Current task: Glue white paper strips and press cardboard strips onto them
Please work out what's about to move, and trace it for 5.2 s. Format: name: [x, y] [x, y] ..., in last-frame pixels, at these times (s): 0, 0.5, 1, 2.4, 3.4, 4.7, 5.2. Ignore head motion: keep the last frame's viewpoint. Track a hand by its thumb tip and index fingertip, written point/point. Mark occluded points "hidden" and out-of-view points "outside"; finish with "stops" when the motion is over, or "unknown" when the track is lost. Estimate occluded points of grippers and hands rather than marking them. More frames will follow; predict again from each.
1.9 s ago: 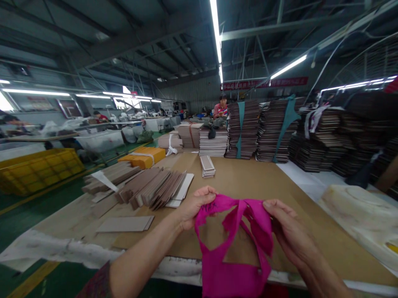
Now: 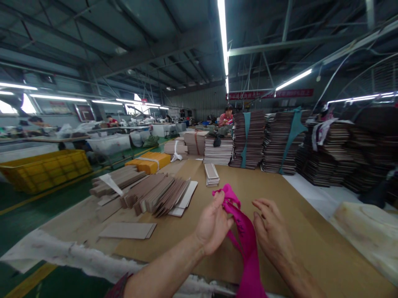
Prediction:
pink fabric strip: [244, 232] [250, 229] [251, 228] [235, 245] [225, 250] [242, 220] [211, 242]
left hand: [226, 192]/[233, 195] [245, 218]/[239, 197] [241, 213]/[234, 219] [227, 185]/[223, 192] [217, 188]/[214, 181] [157, 167]/[154, 161] [105, 172]/[107, 166]
right hand: [254, 213]/[248, 205] [253, 211]/[253, 217] [268, 198]/[267, 200] [254, 242]/[253, 225] [239, 263]/[250, 294] unknown

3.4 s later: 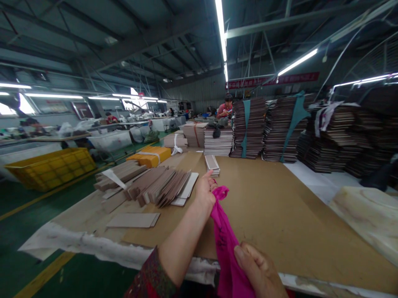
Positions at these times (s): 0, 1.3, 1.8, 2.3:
pink fabric strip: [225, 236] [242, 208] [213, 229] [210, 250]
left hand: [217, 178]/[214, 171] [156, 161]/[153, 155] [106, 167]/[107, 162] [118, 193]/[123, 185]

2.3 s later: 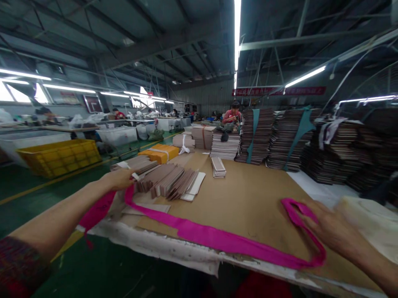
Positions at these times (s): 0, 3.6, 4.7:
pink fabric strip: [218, 240] [244, 145] [244, 145]
left hand: [134, 183]/[138, 177] [244, 158]/[236, 158] unknown
right hand: [303, 217]/[297, 208] [249, 156]/[251, 160] [279, 162]/[279, 165]

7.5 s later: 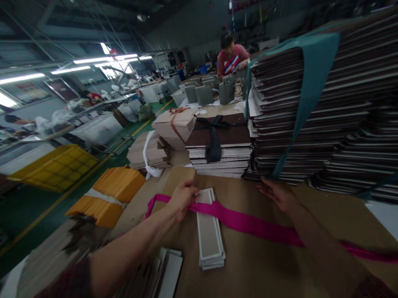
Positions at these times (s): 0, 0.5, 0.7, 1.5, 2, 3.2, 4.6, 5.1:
pink fabric strip: [239, 221] [229, 222] [223, 216] [239, 203] [239, 203] [239, 203] [239, 203] [258, 223]
small stack of white-edged cardboard strips: [210, 229] [210, 229] [210, 229] [209, 228] [207, 240] [218, 247] [294, 296] [281, 269]
left hand: [200, 191]/[194, 183] [191, 216]/[197, 201] [186, 211]/[189, 210] [205, 227]/[206, 219] [207, 240]/[210, 232] [238, 283]/[207, 227] [247, 221]/[243, 199] [246, 241]/[241, 215]
right hand: [261, 181]/[263, 180] [237, 209]/[240, 203] [236, 224]/[233, 215] [218, 220]/[219, 219] [206, 232]/[211, 229] [211, 264]/[217, 235] outside/[264, 294] unknown

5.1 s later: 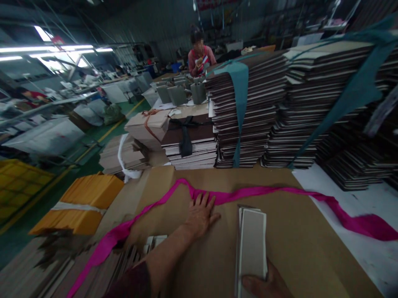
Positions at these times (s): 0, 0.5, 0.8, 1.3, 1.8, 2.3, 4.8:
pink fabric strip: [224, 197] [214, 209] [215, 206] [233, 200] [233, 200] [235, 200] [240, 217]
small stack of white-edged cardboard strips: [240, 224] [231, 210] [230, 209] [220, 207] [220, 208] [223, 209] [224, 220]
left hand: [218, 214]/[215, 196] [213, 224]/[211, 205] [213, 220]/[210, 204] [206, 214]/[205, 201] [212, 210]/[213, 205] [200, 207]/[203, 197] [220, 223]/[211, 212]

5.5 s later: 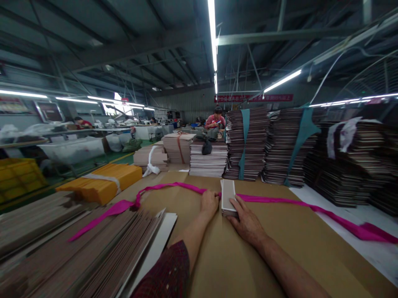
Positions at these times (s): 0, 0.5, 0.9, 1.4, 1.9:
pink fabric strip: [243, 198] [240, 193] [239, 191] [237, 188] [239, 187]
small stack of white-edged cardboard strips: [228, 197] [227, 192] [226, 189] stops
left hand: [221, 196]/[218, 197] [219, 191]/[216, 193] [219, 190]/[216, 191] [218, 188]/[216, 189] [215, 186]/[215, 186]
right hand: [231, 215]/[230, 200] [228, 208]/[228, 194] [228, 205]/[228, 192] [226, 202]/[227, 190] [229, 203]/[227, 187]

